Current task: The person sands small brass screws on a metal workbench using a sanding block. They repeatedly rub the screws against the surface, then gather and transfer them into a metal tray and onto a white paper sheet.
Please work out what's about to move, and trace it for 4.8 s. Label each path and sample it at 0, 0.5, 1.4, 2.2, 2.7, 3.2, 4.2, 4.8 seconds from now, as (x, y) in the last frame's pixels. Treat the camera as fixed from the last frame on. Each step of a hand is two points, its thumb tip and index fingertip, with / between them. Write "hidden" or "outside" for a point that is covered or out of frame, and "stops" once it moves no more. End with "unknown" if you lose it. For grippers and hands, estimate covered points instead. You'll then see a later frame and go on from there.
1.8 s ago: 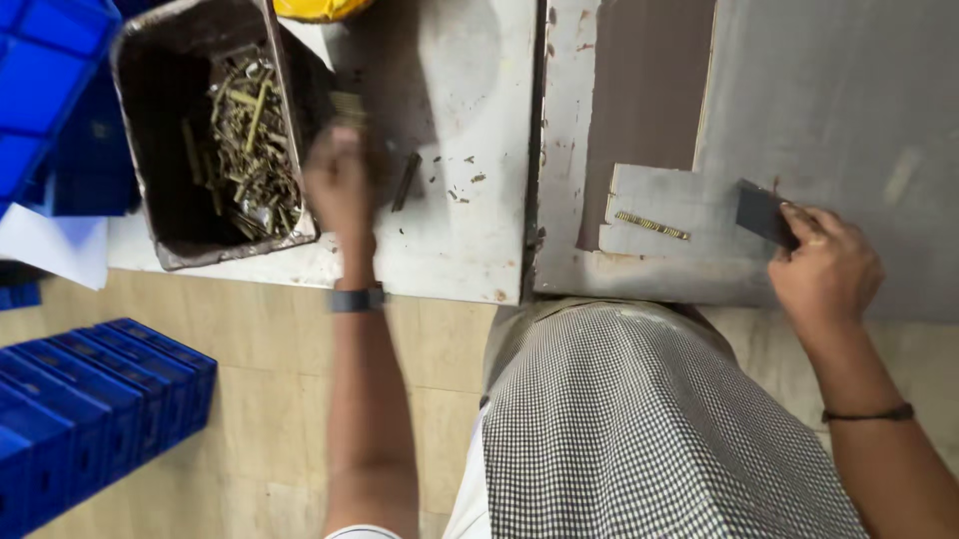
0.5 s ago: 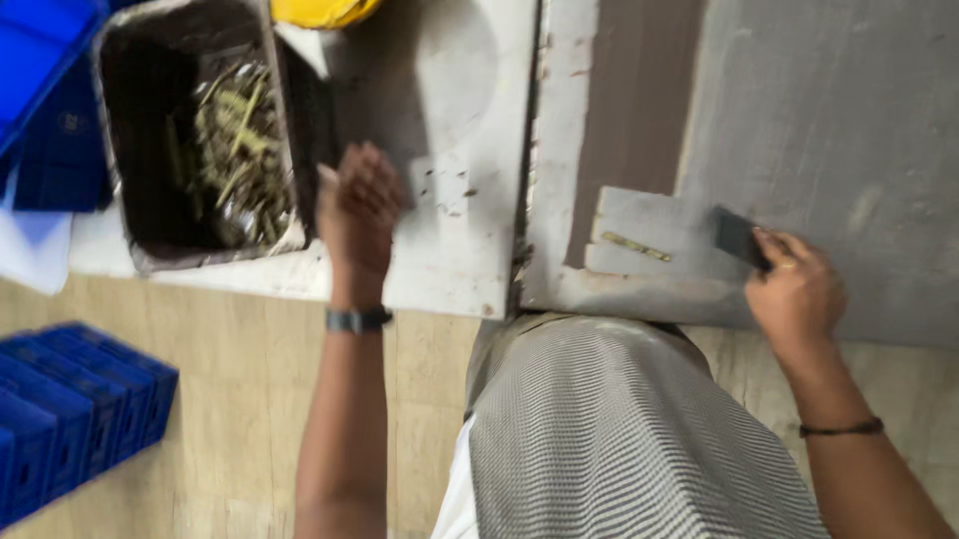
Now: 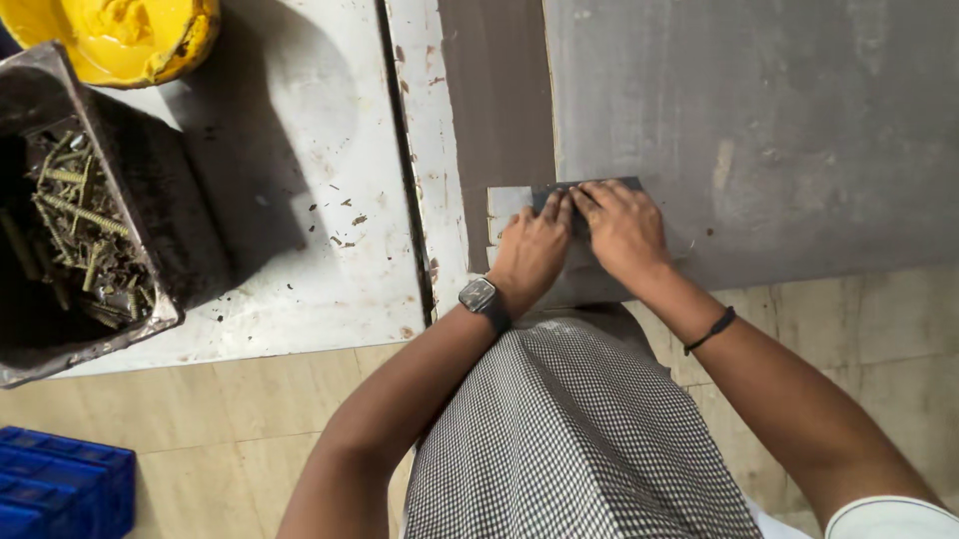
dark flat rectangular scraper: (586, 198) (547, 205) (562, 202) (543, 178) (690, 165) (807, 128) (579, 179) (544, 178)
yellow striped stick: hidden (525, 187) (529, 157) (534, 235) stops
left hand: (553, 233)/(561, 189) (512, 239)/(521, 201) (509, 166)/(510, 158) (504, 208)/(517, 173) (508, 203)/(506, 173) (455, 219)/(427, 177) (541, 211)/(550, 174) (511, 210)/(522, 171)
right hand: (588, 211)/(577, 189) (549, 224)/(539, 201) (590, 224)/(566, 185) (543, 199)/(535, 175) (677, 168)/(705, 157) (786, 137)/(825, 145) (580, 200)/(568, 175) (545, 194)/(533, 167)

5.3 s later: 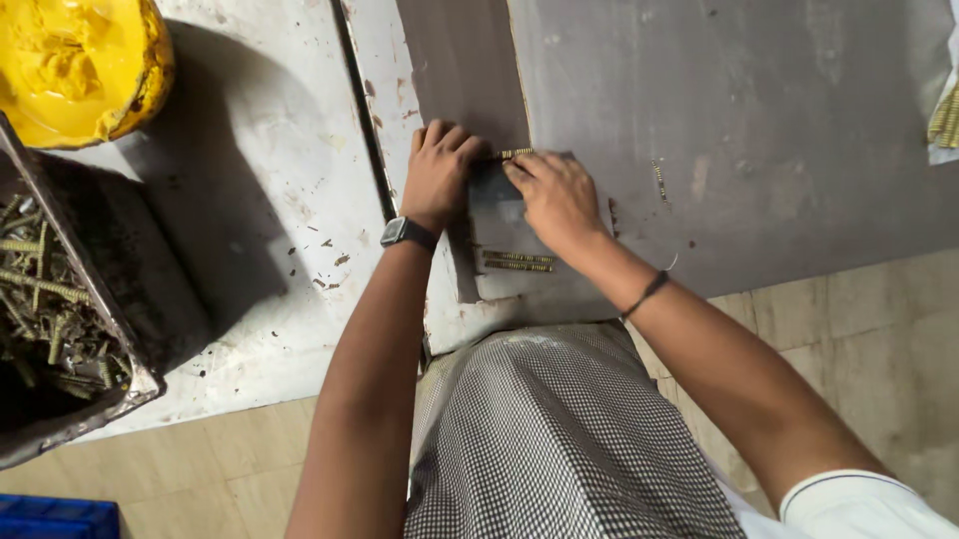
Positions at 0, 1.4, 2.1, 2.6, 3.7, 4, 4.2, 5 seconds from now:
dark flat rectangular scraper: (518, 177) (521, 157) (516, 157) (518, 135) (515, 117) (509, 111) (564, 122) (508, 85)
yellow striped stick: (505, 154) (508, 194) stops
yellow striped stick: hidden (504, 132) (505, 151) (505, 166) stops
yellow striped stick: hidden hidden (495, 137) (496, 108) (501, 133) stops
yellow striped stick: hidden hidden hidden hidden (487, 86) (494, 84) (503, 117) (497, 123)
left hand: (470, 165)/(484, 148) (471, 141)/(489, 124) (485, 194)/(493, 155) (458, 128)/(471, 92) (474, 144)/(487, 106) (460, 110)/(480, 84) (486, 125)/(492, 92) (467, 115)/(480, 79)
right hand: (531, 194)/(510, 166) (533, 167)/(513, 144) (519, 177)/(508, 154) (521, 140)/(507, 120) (520, 128)/(506, 108) (531, 120)/(509, 93) (591, 140)/(570, 107) (508, 99)/(495, 72)

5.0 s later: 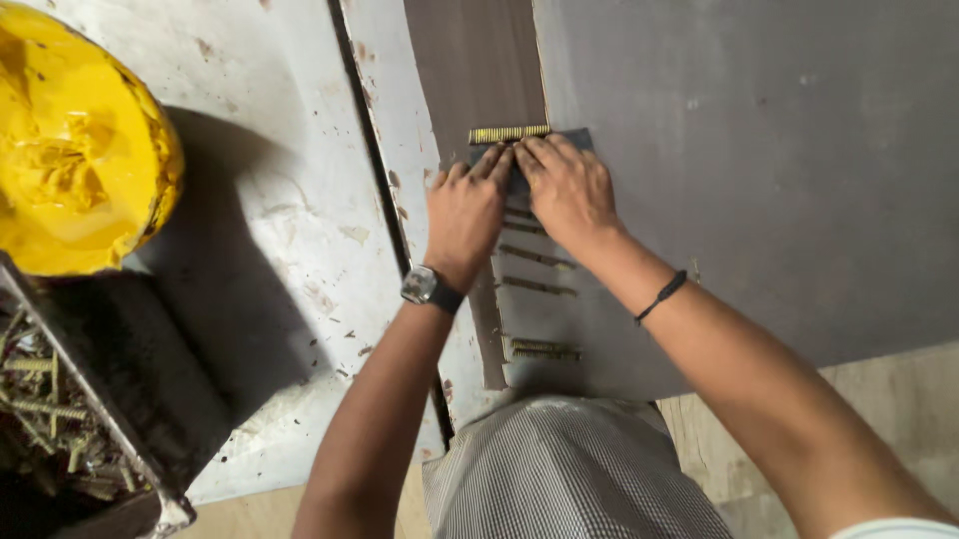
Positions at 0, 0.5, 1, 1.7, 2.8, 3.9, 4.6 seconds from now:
dark flat rectangular scraper: (533, 157) (630, 195) (614, 157) (580, 160) (530, 138) (526, 125) (620, 130)
yellow striped stick: (509, 133) (508, 116) (527, 219) hidden hidden hidden hidden
yellow striped stick: hidden hidden hidden hidden hidden (503, 106) (508, 66)
left hand: (490, 186)/(504, 149) (494, 119)/(487, 106) (512, 234)/(506, 220) (425, 276)/(419, 239) (480, 155)/(488, 117) (492, 158)/(497, 117) (497, 76)/(488, 52)
right hand: (534, 173)/(521, 144) (650, 218)/(632, 176) (644, 178)/(624, 142) (610, 177)/(585, 151) (540, 147)/(519, 120) (530, 139)/(516, 115) (638, 154)/(619, 108)

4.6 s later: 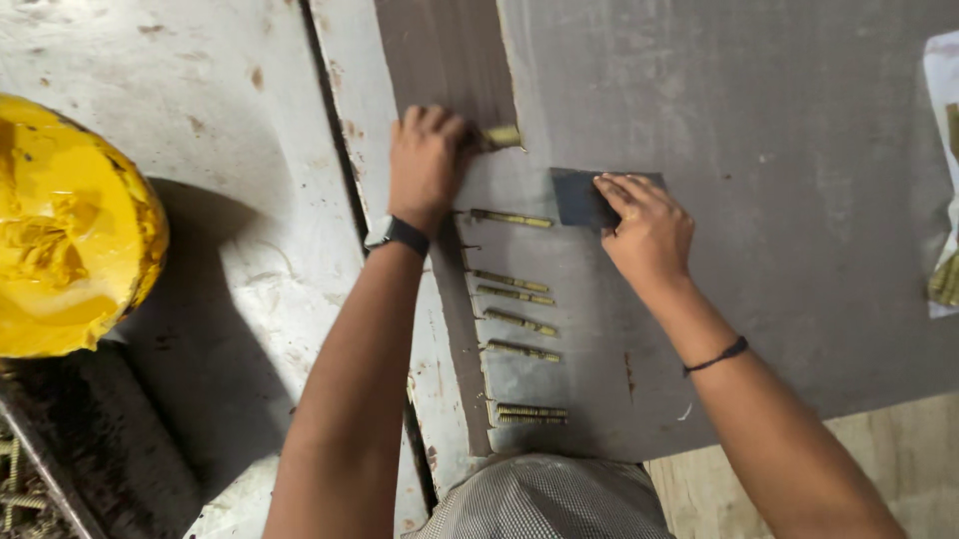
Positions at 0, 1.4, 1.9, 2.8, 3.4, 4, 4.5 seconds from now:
dark flat rectangular scraper: (599, 198) (521, 165) (498, 150) (567, 149) (496, 125) (665, 84) (497, 117)
yellow striped stick: hidden hidden (479, 127) (571, 189) stops
yellow striped stick: hidden hidden hidden hidden (474, 99) (542, 113) (560, 186)
left hand: (482, 146)/(473, 126) (485, 199)/(491, 160) (463, 181)/(473, 142) (541, 185)/(521, 113) (463, 155)/(470, 119) (531, 129)/(514, 99) (464, 151)/(471, 110)
right hand: (617, 220)/(597, 178) (521, 172)/(508, 156) (501, 161)/(486, 140) (596, 156)/(574, 131) (497, 139)/(486, 117) (680, 99)/(673, 70) (500, 129)/(490, 113)

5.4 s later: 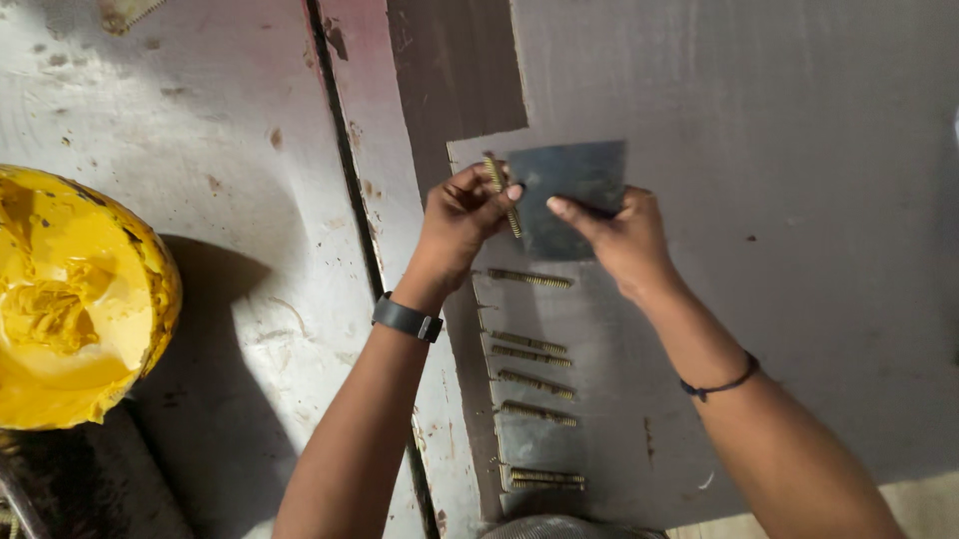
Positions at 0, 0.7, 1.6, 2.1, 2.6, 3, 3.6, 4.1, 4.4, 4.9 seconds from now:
dark flat rectangular scraper: (566, 198) (690, 296) (754, 316) (737, 335) (724, 291) (567, 201) (557, 420) (563, 455) (685, 481) outside
bunch of yellow striped sticks: hidden hidden hidden hidden hidden hidden (530, 447) (528, 448) (624, 458) (832, 363)
yellow striped stick: (589, 247) (589, 247) (589, 247) (573, 236) (222, 378) hidden hidden hidden hidden hidden
yellow striped stick: (578, 246) (578, 246) (578, 246) (565, 228) (207, 371) hidden hidden hidden hidden hidden
yellow striped stick: (503, 195) (505, 318) (532, 370) (546, 397) (546, 397) (546, 397) hidden hidden hidden hidden
left hand: (516, 189)/(514, 178) (511, 311)/(516, 286) (483, 266)/(477, 246) (567, 245)/(552, 224) (243, 386)/(212, 351) outside/(139, 522) (477, 478)/(488, 457) (529, 426)/(518, 415) (608, 430)/(614, 419) (862, 364)/(836, 347)
right hand: (556, 203)/(557, 196) (677, 295)/(686, 281) (736, 319)/(765, 300) (719, 330)/(727, 318) (709, 298)/(746, 260) (570, 206)/(576, 154) (557, 431)/(541, 385) (583, 473)/(584, 436) (696, 497)/(709, 464) outside

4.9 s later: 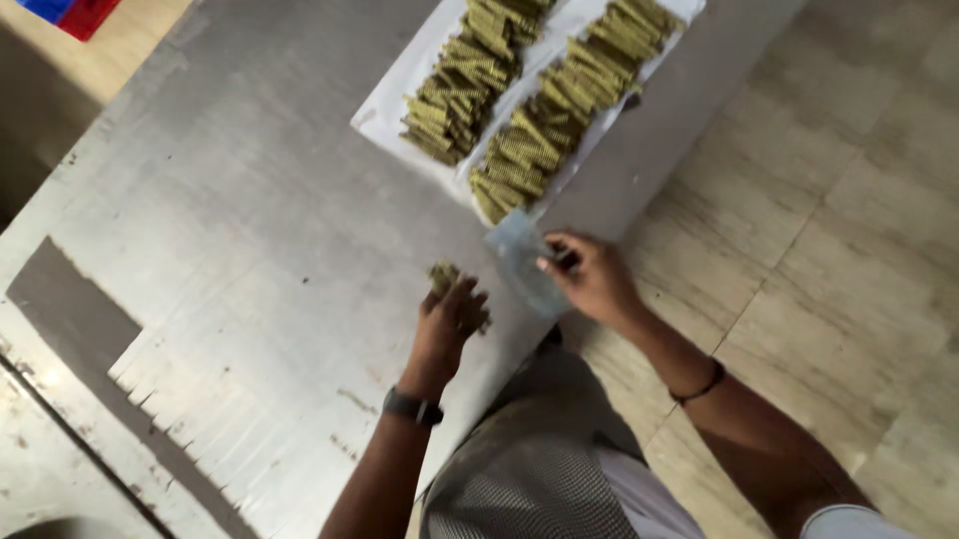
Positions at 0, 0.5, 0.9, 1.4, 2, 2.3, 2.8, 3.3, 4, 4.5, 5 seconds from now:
dark flat rectangular scraper: (529, 262) (568, 89) (630, 48) (345, 433) (187, 320) (192, 313) (177, 335) (178, 327) (169, 305) (156, 320) (199, 268)
bunch of yellow striped sticks: (457, 295) (546, 122) hidden hidden hidden hidden hidden hidden hidden hidden hidden
yellow striped stick: hidden hidden hidden hidden hidden hidden (109, 351) (155, 369) stops
left hand: (460, 284)/(466, 279) (530, 64)/(544, 92) (387, 322)/(390, 315) (204, 449)/(256, 375) (184, 395)/(142, 381) (202, 345)/(179, 323) (177, 368)/(169, 345) (147, 357)/(121, 341) (176, 341)/(156, 316) (150, 352)/(144, 327) (131, 314)/(115, 308)
right hand: (539, 262)/(547, 240) (583, 93)/(584, 71) (643, 56)/(649, 33) (342, 434)/(340, 419) (194, 311)/(175, 320) (197, 317)/(183, 316) (187, 342)/(168, 337) (196, 327)/(165, 321) (182, 302)/(166, 302) (159, 325)/(150, 319) (222, 266)/(190, 253)

